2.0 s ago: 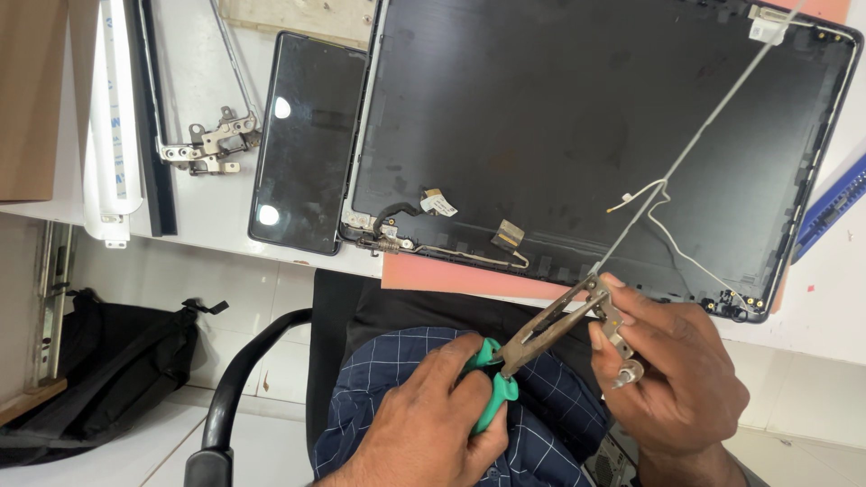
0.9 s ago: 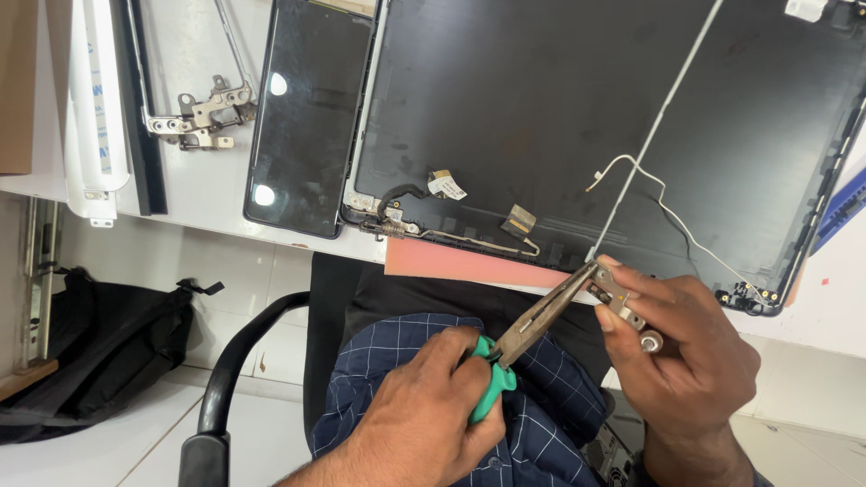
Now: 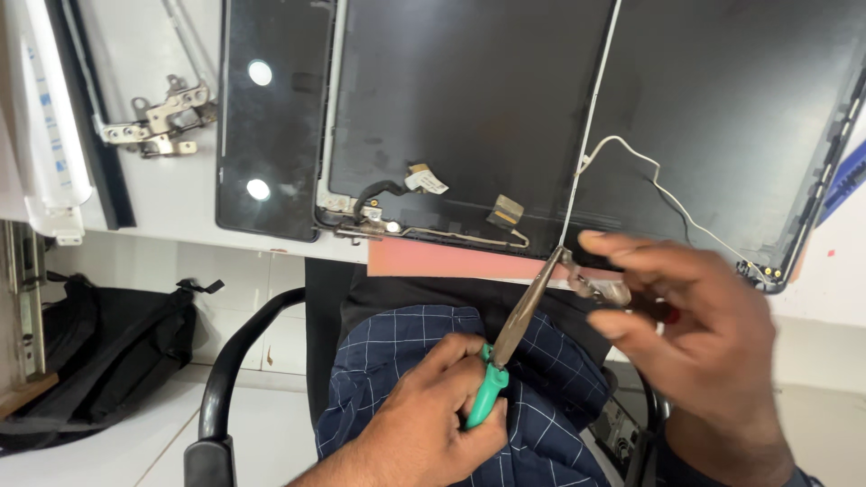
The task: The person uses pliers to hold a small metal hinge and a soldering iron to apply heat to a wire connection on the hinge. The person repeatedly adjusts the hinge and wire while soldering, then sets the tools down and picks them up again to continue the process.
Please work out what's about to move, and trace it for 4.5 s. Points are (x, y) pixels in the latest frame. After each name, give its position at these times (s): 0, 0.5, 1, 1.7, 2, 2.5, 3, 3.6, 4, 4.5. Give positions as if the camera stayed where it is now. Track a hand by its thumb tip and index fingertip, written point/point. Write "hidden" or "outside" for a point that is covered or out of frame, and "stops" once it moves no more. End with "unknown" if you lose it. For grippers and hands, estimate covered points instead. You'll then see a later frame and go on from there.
green-handled needle-nose pliers: (502, 352) (484, 366) (507, 368) (551, 362) (561, 362) (563, 365) (562, 370) (558, 374) (540, 367) (480, 393)
metal laptop hinge with long arm: (579, 277) (560, 291) (584, 291) (643, 270) (658, 265) (658, 268) (645, 280) (633, 289) (611, 288) (538, 326)
black pen-shaped tool with metal tip: (636, 300) (608, 310) (649, 306) (739, 297) (754, 302) (759, 308) (746, 322) (730, 339) (664, 316) (609, 312)
left hand: (503, 414)/(490, 392) (481, 426)/(465, 411) (500, 440)/(466, 431) (545, 434)/(525, 404) (557, 430)/(536, 397) (559, 432)/(532, 398) (550, 429)/(529, 403) (553, 435)/(534, 405) (538, 430)/(518, 413) (483, 430)/(471, 421)
right hand: (603, 308)/(631, 265) (567, 327)/(593, 280) (594, 307)/(613, 294) (653, 294)/(684, 294) (662, 288)/(697, 297) (660, 286)/(703, 285) (646, 295)/(691, 304) (634, 299)/(675, 300) (624, 313)/(659, 288) (619, 340)/(620, 293)

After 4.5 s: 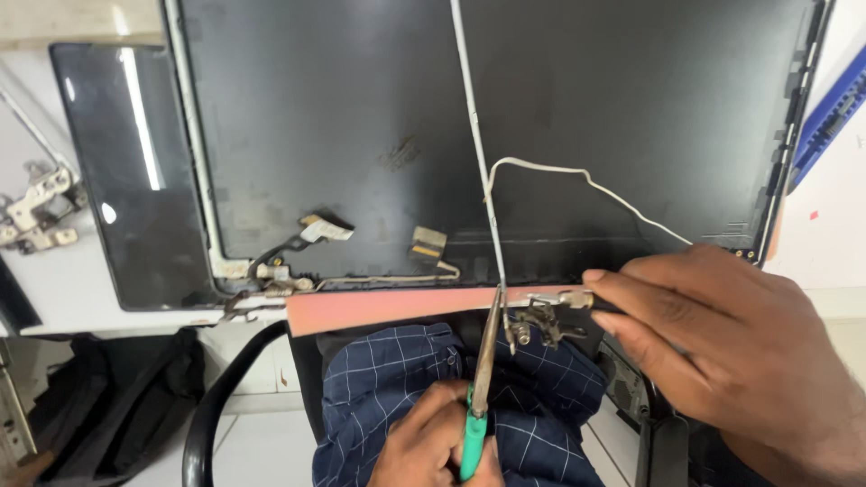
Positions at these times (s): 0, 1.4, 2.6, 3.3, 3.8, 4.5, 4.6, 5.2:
green-handled needle-nose pliers: (480, 395) (471, 396) (451, 317) (452, 317) (437, 313) (422, 312) (418, 316) (459, 343)
metal laptop hinge with long arm: (525, 322) (511, 320) hidden (476, 307) (476, 307) (487, 263) (492, 277) (669, 355)
black pen-shaped tool with metal tip: (593, 300) (571, 288) (577, 267) (720, 366) (538, 240) (508, 197) (520, 203) (709, 267)
thin white antenna wire: (591, 183) (591, 183) (515, 308) (533, 314) (551, 322) stops
left hand: (488, 433)/(475, 426) (477, 446)/(463, 429) (445, 371)/(441, 348) (430, 354)/(425, 337) (406, 352)/(405, 331) (394, 351)/(394, 329) (391, 358)/(389, 333) (428, 382)/(421, 376)
right hand: (607, 328)/(601, 280) (588, 311)/(582, 266) (555, 275)/(559, 227) (692, 354)/(694, 339) (546, 249)/(536, 225) (501, 213)/(503, 196) (513, 219)/(513, 211) (679, 279)/(672, 276)

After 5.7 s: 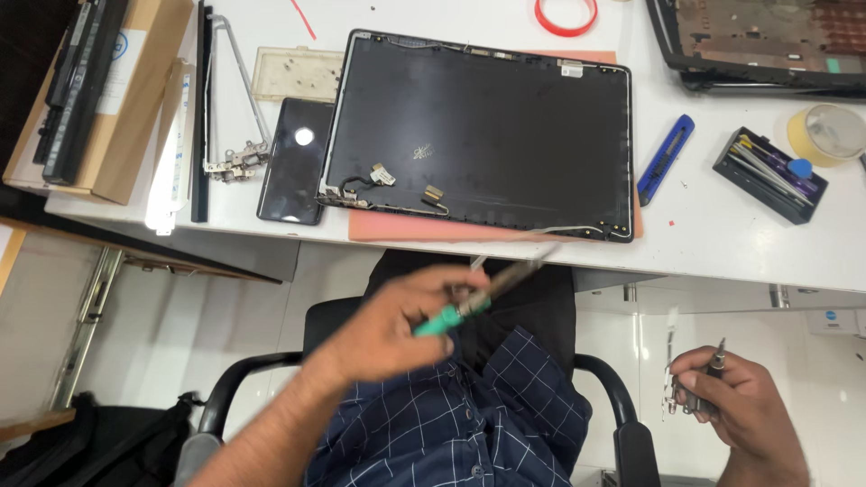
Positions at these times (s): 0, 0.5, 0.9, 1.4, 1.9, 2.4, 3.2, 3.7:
green-handled needle-nose pliers: (476, 299) (470, 67) (384, 254) (459, 309) (458, 308) (460, 305) (475, 327) (475, 333)
metal laptop hinge with long arm: (670, 379) (588, 311) (511, 232) (486, 203) (476, 208) (479, 204) (500, 192) (486, 170)
black pen-shaped tool with metal tip: (712, 371) (633, 304) (565, 260) (550, 260) (569, 272) (557, 288) (586, 287) (605, 287)
thin white antenna wire: (528, 234) (523, 181) stops
left hand: (440, 352)/(429, 344) (445, 120)/(430, 125) (383, 307)/(405, 291) (460, 356)/(453, 361) (457, 360)/(442, 368) (462, 357)/(465, 351) (480, 381)/(446, 391) (478, 382)/(459, 379)
right hand: (687, 372)/(674, 366) (607, 302)/(595, 296) (545, 247)/(528, 249) (540, 247)/(510, 247) (530, 279)/(509, 267) (518, 292)/(508, 275) (539, 286)/(547, 273) (557, 286)/(571, 273)

